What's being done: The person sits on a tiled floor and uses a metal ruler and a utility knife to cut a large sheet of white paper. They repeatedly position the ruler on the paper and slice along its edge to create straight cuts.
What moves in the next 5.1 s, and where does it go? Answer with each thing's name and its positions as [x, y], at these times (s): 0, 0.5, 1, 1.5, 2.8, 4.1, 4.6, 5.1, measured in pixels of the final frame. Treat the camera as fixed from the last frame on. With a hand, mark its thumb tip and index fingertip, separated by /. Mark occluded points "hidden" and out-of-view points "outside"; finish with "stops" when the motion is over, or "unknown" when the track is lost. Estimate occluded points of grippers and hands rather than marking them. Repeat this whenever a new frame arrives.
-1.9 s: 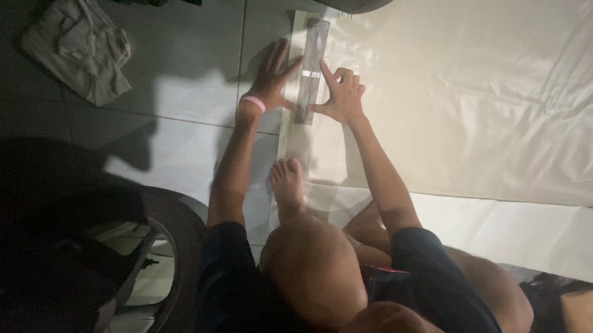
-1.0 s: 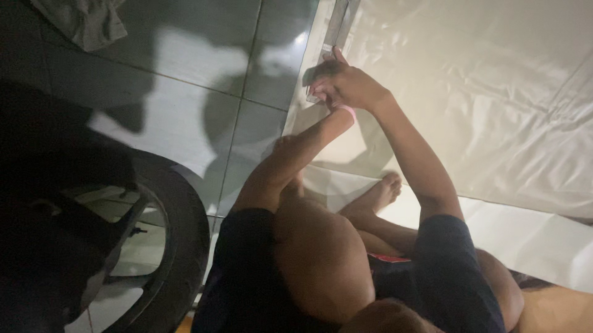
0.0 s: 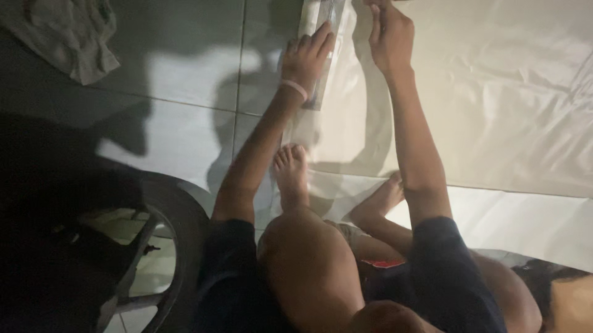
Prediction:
flat metal ruler with a white band: [325, 54] [325, 57] [326, 53] [324, 57] [350, 59] stops
thin utility knife: hidden [315, 113] [344, 61] [314, 102] [376, 82] [355, 81] [354, 117] hidden
left hand: [314, 61]/[329, 34] [318, 52]/[328, 31] [308, 90]/[317, 47] [313, 102]/[325, 45] [328, 105]/[354, 45] [330, 100]/[357, 30] [330, 102]/[356, 30] [328, 101]/[342, 32]
right hand: [374, 8]/[374, 9] [325, 127]/[317, 120] [358, 70]/[350, 66] [328, 110]/[320, 103] [389, 89]/[380, 83] [362, 95]/[356, 80] [359, 128]/[353, 118] [350, 99]/[346, 86]

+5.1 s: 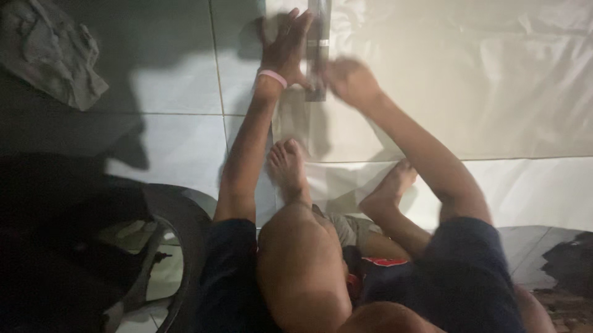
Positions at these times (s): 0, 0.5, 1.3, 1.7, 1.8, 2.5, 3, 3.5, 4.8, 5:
flat metal ruler with a white band: [319, 43] [340, 41] [341, 42] [340, 41] [340, 42] [342, 40] [344, 40] [343, 39] [363, 40] [365, 39]
thin utility knife: hidden hidden hidden hidden hidden hidden hidden [348, 107] [377, 71] [386, 73]
left hand: [310, 89]/[308, 15] [327, 90]/[333, 17] [327, 79]/[333, 13] [328, 79]/[333, 12] [328, 80]/[332, 12] [328, 79]/[334, 12] [332, 73]/[351, 2] [328, 74]/outside [346, 88]/[367, 22] [348, 87]/[368, 21]
right hand: [328, 82]/[320, 69] [441, 78]/[437, 69] [341, 102]/[352, 61] [340, 102]/[352, 62] [340, 101]/[352, 61] [344, 97]/[357, 59] outside [357, 108]/[349, 99] [394, 74]/[384, 71] [406, 75]/[397, 73]

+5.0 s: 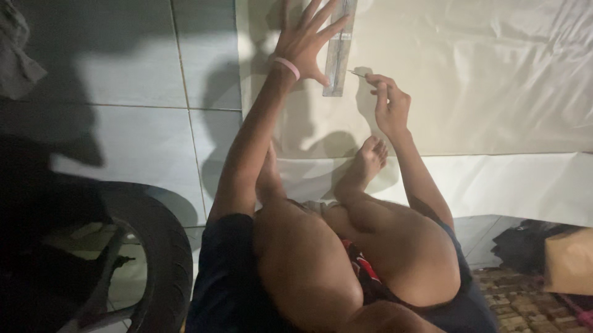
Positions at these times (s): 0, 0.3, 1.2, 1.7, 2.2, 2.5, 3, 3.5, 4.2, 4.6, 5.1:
flat metal ruler with a white band: [341, 37] [340, 38] [341, 37] [341, 37] [341, 37] [340, 38] [360, 39] [366, 39] stops
thin utility knife: [361, 76] [365, 75] [382, 14] [369, 59] [359, 95] [361, 86] [366, 69] [383, 77] [390, 59] [381, 78] [370, 99]
left hand: [323, 86]/[345, 18] [322, 88]/[345, 18] [321, 88]/[346, 19] [324, 87]/[346, 17] [324, 87]/[344, 19] [323, 86]/[337, 8] [340, 88]/[366, 22] [344, 87]/[371, 21] stops
right hand: [381, 80]/[372, 76] [385, 80]/[376, 76] [398, 20]/[388, 15] [358, 83]/[352, 65] [366, 106]/[359, 98] [368, 33]/[363, 14] [378, 83]/[370, 77] [401, 82]/[391, 78] [409, 67]/[399, 61] [410, 9]/[407, 4] [377, 111]/[370, 100]

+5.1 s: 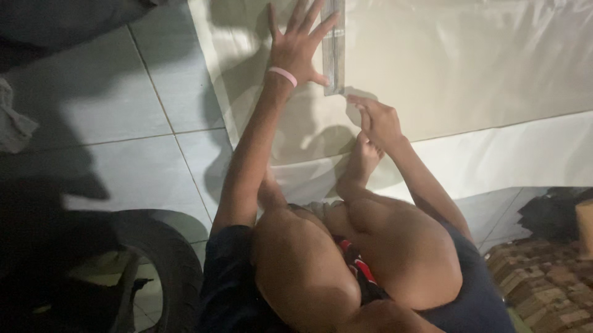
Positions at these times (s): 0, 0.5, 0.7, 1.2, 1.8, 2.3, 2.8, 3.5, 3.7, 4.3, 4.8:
flat metal ruler with a white band: [334, 33] [337, 31] [350, 46] [351, 25] [362, 26] [370, 22] [359, 28] [355, 28] stops
thin utility knife: [348, 96] [362, 66] [364, 68] [369, 72] [377, 82] [394, 74] hidden hidden hidden hidden hidden
left hand: [324, 85]/[336, 15] [327, 84]/[335, 10] [338, 83]/[345, 2] [343, 88]/[356, 8] [351, 84]/[365, 5] [356, 83]/[371, 2] [347, 81]/[359, 11] [274, 109]/[273, 96] [306, 111]/[308, 95] [344, 64]/outside [344, 66]/outside
right hand: [358, 107]/[348, 98] [377, 75]/[367, 64] [357, 37]/[359, 13] [373, 90]/[368, 78] [391, 88]/[382, 83] [400, 86]/[394, 82] [363, 88]/[375, 60] [360, 87]/[368, 62] stops

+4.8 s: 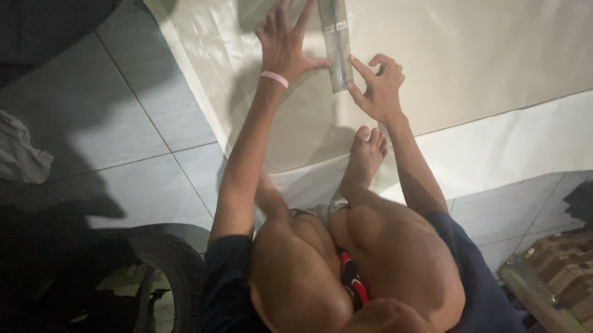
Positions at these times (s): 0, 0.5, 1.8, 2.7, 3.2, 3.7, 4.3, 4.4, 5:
flat metal ruler with a white band: [335, 28] [334, 26] [339, 27] [335, 26] [339, 26] [361, 16] stops
thin utility knife: hidden hidden hidden hidden [362, 67] [385, 69] [394, 59] [394, 56] [384, 71]
left hand: [328, 65]/outside [329, 67]/outside [333, 68]/outside [332, 67]/outside [336, 71]/outside [355, 62]/outside stops
right hand: [348, 87]/[353, 61] [349, 85]/[352, 58] [365, 12]/outside [372, 21]/[366, 13] [375, 83]/[368, 76] [407, 75]/[397, 70] [416, 66]/[406, 61] [417, 62]/[407, 57] outside

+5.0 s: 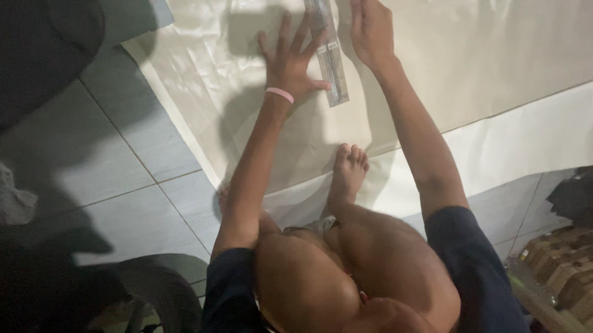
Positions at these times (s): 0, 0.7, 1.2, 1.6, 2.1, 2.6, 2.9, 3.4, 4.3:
flat metal ruler with a white band: [327, 47] [326, 48] [321, 41] [312, 42] [263, 93] outside stops
thin utility knife: [354, 95] [346, 109] hidden hidden hidden hidden hidden hidden hidden
left hand: [327, 92]/[327, 30] [326, 91]/[326, 30] [337, 90]/[323, 15] [332, 89]/[331, 45] [277, 93]/[264, 87] [330, 113]/[314, 94] [299, 154]/[280, 141] [330, 119]/[313, 103] [280, 216]/[261, 212]
right hand: [355, 2]/outside [364, 115]/[355, 108] [342, 48]/[330, 34] [399, 111]/[396, 101] [447, 196]/[460, 188] [444, 193]/[456, 185] [447, 193]/[458, 185] [469, 189]/[479, 181] [525, 120]/[533, 106]

